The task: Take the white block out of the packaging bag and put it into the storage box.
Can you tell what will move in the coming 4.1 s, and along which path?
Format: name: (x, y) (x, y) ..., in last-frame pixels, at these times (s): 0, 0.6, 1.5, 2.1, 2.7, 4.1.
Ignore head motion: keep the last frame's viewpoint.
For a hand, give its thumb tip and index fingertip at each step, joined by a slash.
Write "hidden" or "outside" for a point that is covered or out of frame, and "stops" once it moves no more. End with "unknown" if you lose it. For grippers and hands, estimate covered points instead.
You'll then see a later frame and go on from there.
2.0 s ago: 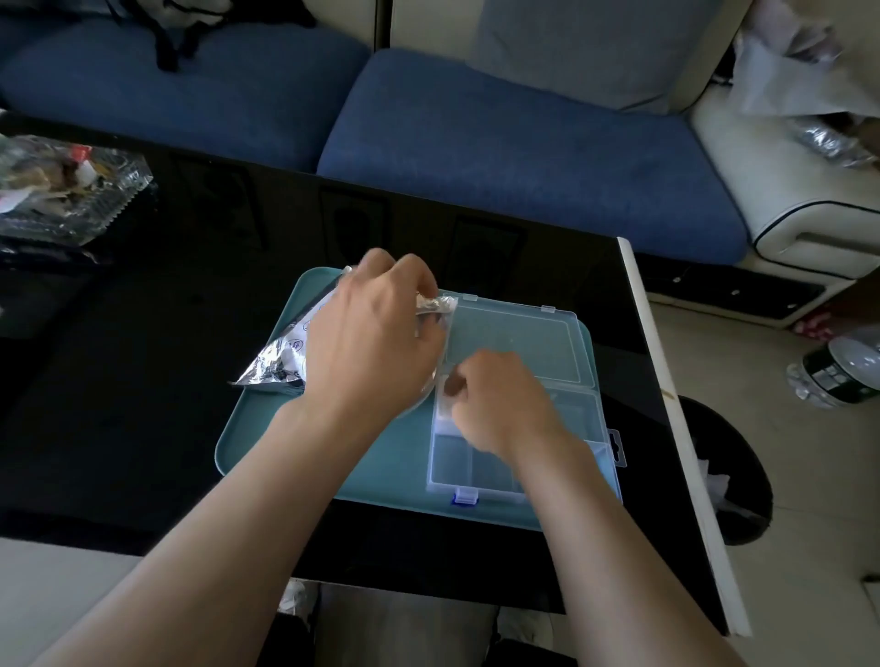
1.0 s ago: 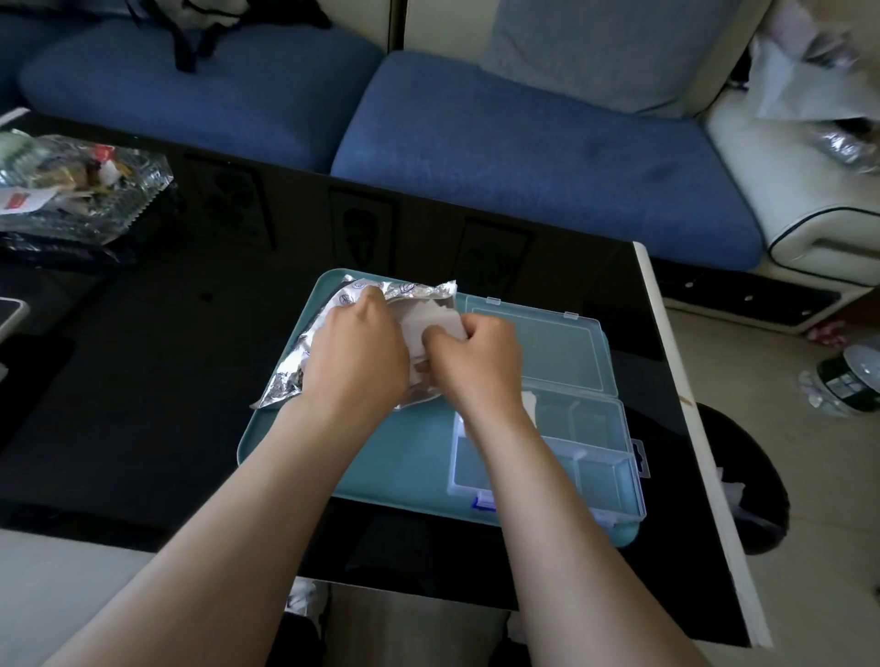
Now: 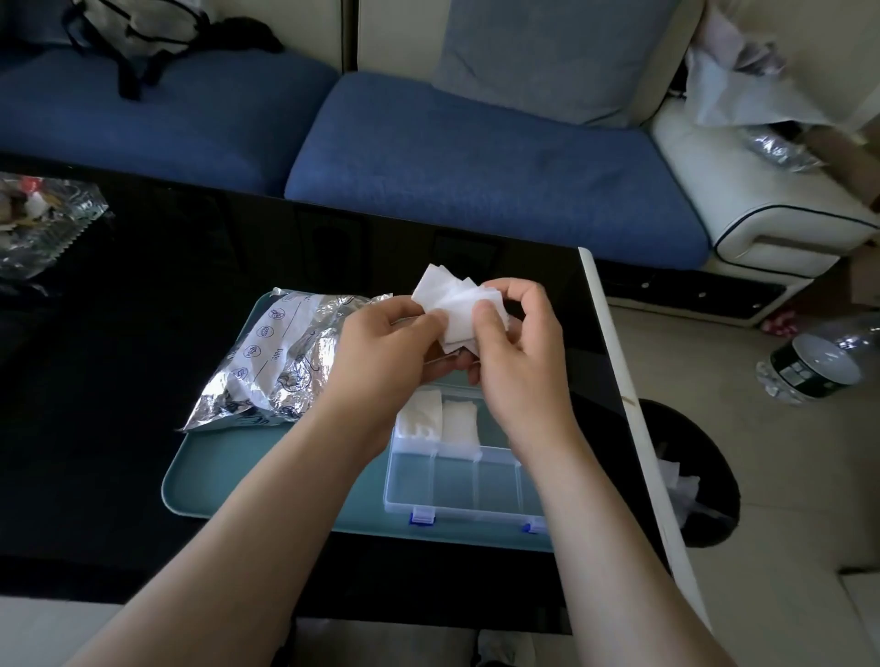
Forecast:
stack of white pads: (458, 305) (452, 322) (440, 311) (444, 329) (455, 360) (450, 369)
left hand: (441, 322)/(448, 331) (422, 309)/(441, 315) (420, 314)/(434, 331) (415, 318)/(433, 330) (436, 368)/(461, 361) (437, 386)/(456, 344)
right hand: (482, 309)/(481, 291) (474, 327)/(482, 319) (460, 339)/(464, 325) (487, 333)/(466, 320) (477, 322)/(459, 318) (462, 339)/(450, 339)

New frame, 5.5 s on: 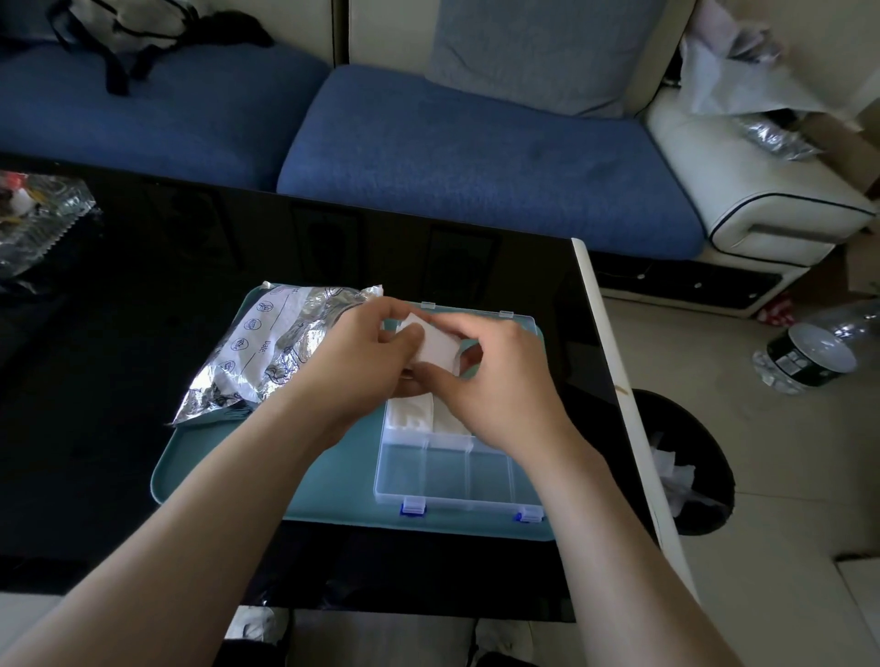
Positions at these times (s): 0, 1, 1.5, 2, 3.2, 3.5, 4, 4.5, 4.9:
stack of white pads: (433, 347) (459, 398) (448, 414) (445, 416) (452, 414) stops
stack of white pads: hidden hidden hidden hidden hidden hidden hidden (330, 336) (356, 329)
left hand: (414, 328)/(427, 324) (409, 384)/(428, 369) (383, 415)/(429, 390) (398, 351)/(423, 348) (262, 353)/(281, 334) (264, 338)/(275, 334) (263, 328)/(277, 333) (282, 305)/(295, 319) (299, 293)/(292, 298)
right hand: (415, 360)/(419, 316) (476, 393)/(477, 394) (468, 407)/(471, 407) (473, 408)/(448, 411) (301, 372)/(324, 328) (315, 360)/(322, 345) (320, 359)/(329, 383) (316, 362)/(314, 354) (357, 350)/(348, 356)

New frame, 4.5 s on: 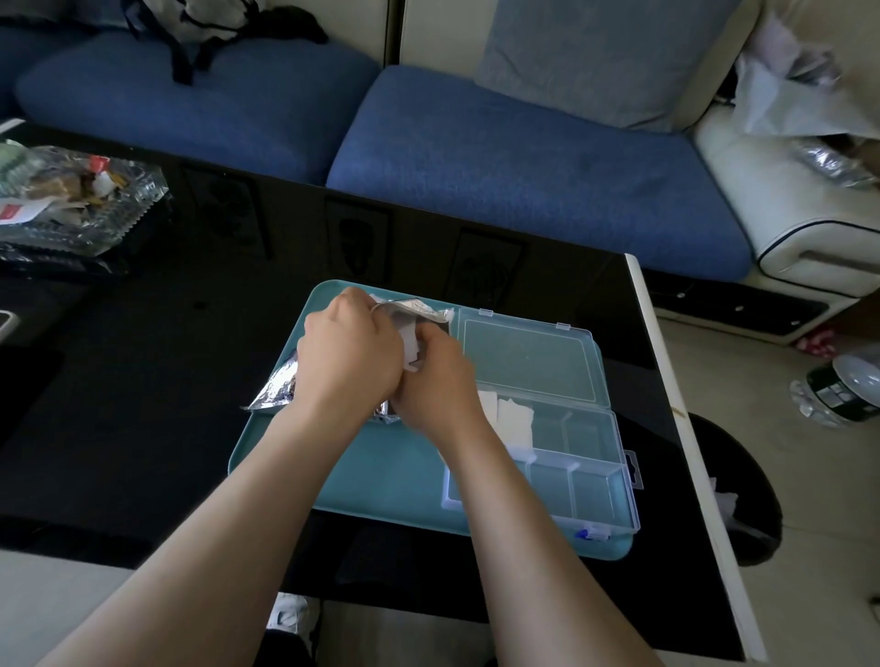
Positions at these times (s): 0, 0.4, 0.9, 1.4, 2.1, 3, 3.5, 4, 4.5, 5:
silver foil packaging bag: (363, 349) (367, 349) (369, 350) (368, 344) (397, 354) stops
stack of white pads: (407, 338) (429, 333) (416, 339) (465, 311) (581, 289) (570, 335) (535, 331) (550, 341) (527, 369) (525, 356)
left hand: (369, 306)/(376, 320) (392, 296)/(380, 300) (356, 315)/(363, 328) (348, 312)/(366, 292) (565, 317)/(582, 341) (516, 341)/(519, 347) (518, 342)/(530, 360) (508, 352)/(523, 342) (504, 357)/(537, 358) (495, 356)/(515, 326)
right hand: (391, 363)/(391, 355) (427, 353)/(419, 359) (404, 347)/(403, 366) (463, 322)/(462, 345) (591, 287)/(580, 290) (615, 316)/(625, 295) (554, 315)/(547, 317) (599, 310)/(574, 315) (544, 360)/(537, 374) (592, 349)/(581, 310)

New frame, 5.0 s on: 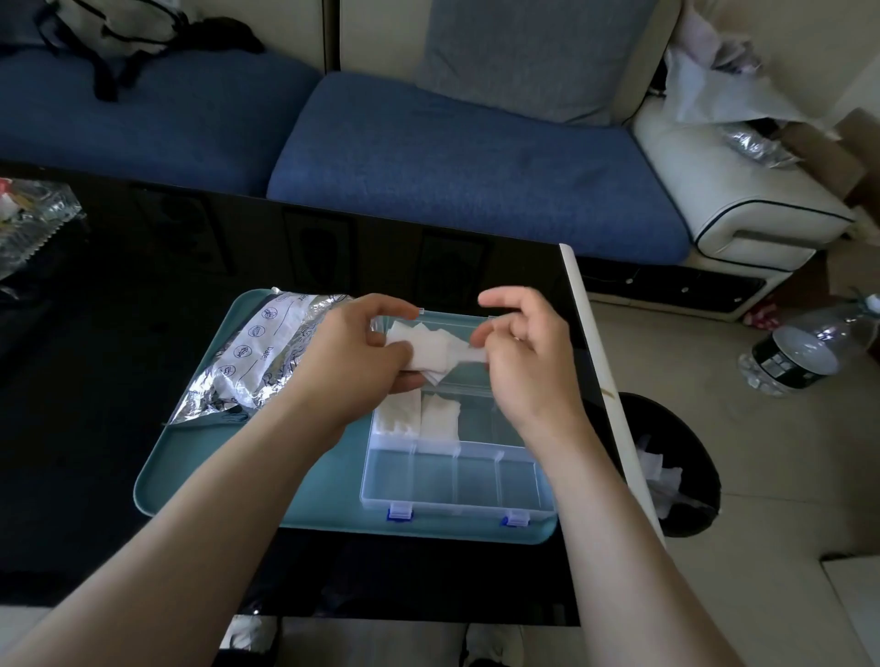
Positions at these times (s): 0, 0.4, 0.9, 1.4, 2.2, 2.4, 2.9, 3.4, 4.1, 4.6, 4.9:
stack of white pads: (430, 349) (434, 344) (437, 341) (425, 333) (431, 332) (437, 332) (435, 343) (471, 362) (475, 422) stops
left hand: (402, 352)/(419, 320) (411, 344)/(433, 323) (417, 345)/(437, 312) (392, 339)/(416, 321) (417, 332)/(432, 312) (413, 338)/(428, 319) (416, 326)/(434, 329) (407, 364)/(429, 363) (406, 436)/(444, 424) (408, 434)/(445, 426) (423, 388)/(458, 377)
right hand: (493, 337)/(478, 299) (459, 329)/(473, 289) (478, 325)/(480, 294) (514, 316)/(511, 296) (464, 336)/(457, 340) (490, 324)/(477, 316) (464, 329)/(452, 319) (484, 349)/(461, 324) (473, 415)/(488, 409) (493, 425)/(485, 425) (486, 412)/(481, 403)

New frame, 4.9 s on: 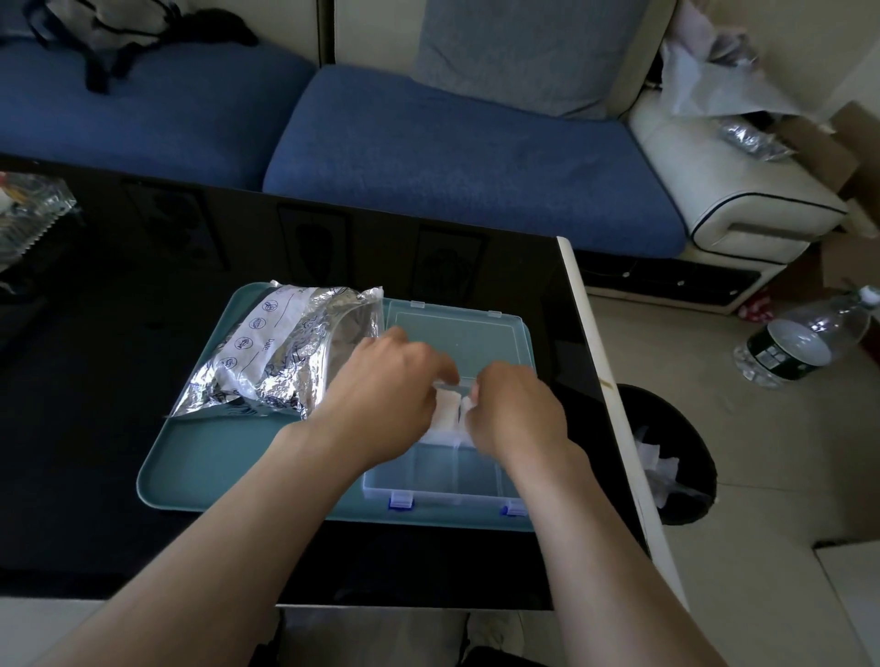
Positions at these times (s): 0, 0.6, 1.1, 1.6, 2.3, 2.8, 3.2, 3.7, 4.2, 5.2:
silver foil packaging bag: (289, 352) (284, 351) (276, 354) (259, 353) (253, 357) (266, 345) (258, 356) (253, 360) (254, 360) (264, 348)
stack of white pads: hidden hidden hidden hidden hidden (353, 322) (342, 327) (354, 330) (378, 349) (428, 302)
left hand: (423, 379)/(457, 367) (295, 311)/(292, 340) (263, 314)/(267, 343) (247, 290)/(262, 321) (272, 308)/(300, 320) (267, 302)/(268, 289) (330, 320)/(317, 304) (368, 327)/(322, 305) (322, 370)/(318, 317) (419, 295)/(450, 308)
right hand: (486, 402)/(481, 394) (380, 356)/(371, 332) (324, 350)/(328, 329) (311, 341)/(308, 337) (306, 380)/(270, 374) (330, 340)/(331, 353) (348, 296)/(347, 304) (369, 313)/(358, 316) (403, 333)/(400, 306) (454, 279)/(441, 262)

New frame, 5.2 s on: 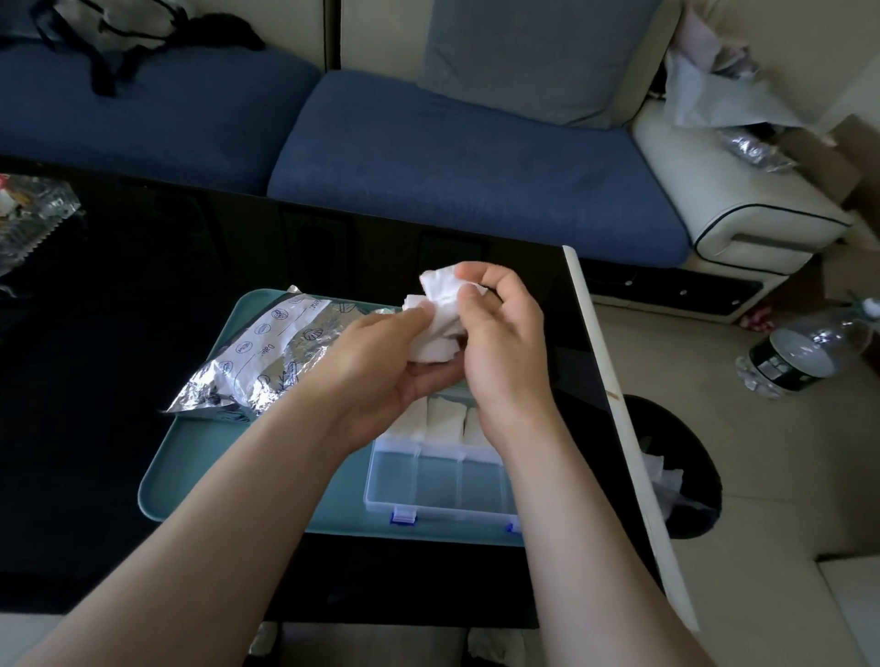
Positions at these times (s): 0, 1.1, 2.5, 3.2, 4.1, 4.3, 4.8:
stack of white pads: (440, 314) (422, 314) (437, 315) (456, 338) (448, 347) (435, 330) (418, 315)
left hand: (432, 307)/(461, 320) (424, 322)/(428, 318) (423, 313)/(430, 310) (454, 322)/(479, 332) (447, 346)/(480, 337) (427, 333)/(450, 330) (441, 310)/(468, 331)
right hand: (467, 291)/(454, 274) (451, 319)/(470, 297) (506, 309)/(496, 295) (490, 307)/(485, 286) (457, 320)/(457, 311) (471, 323)/(454, 316) (424, 359)/(431, 330)

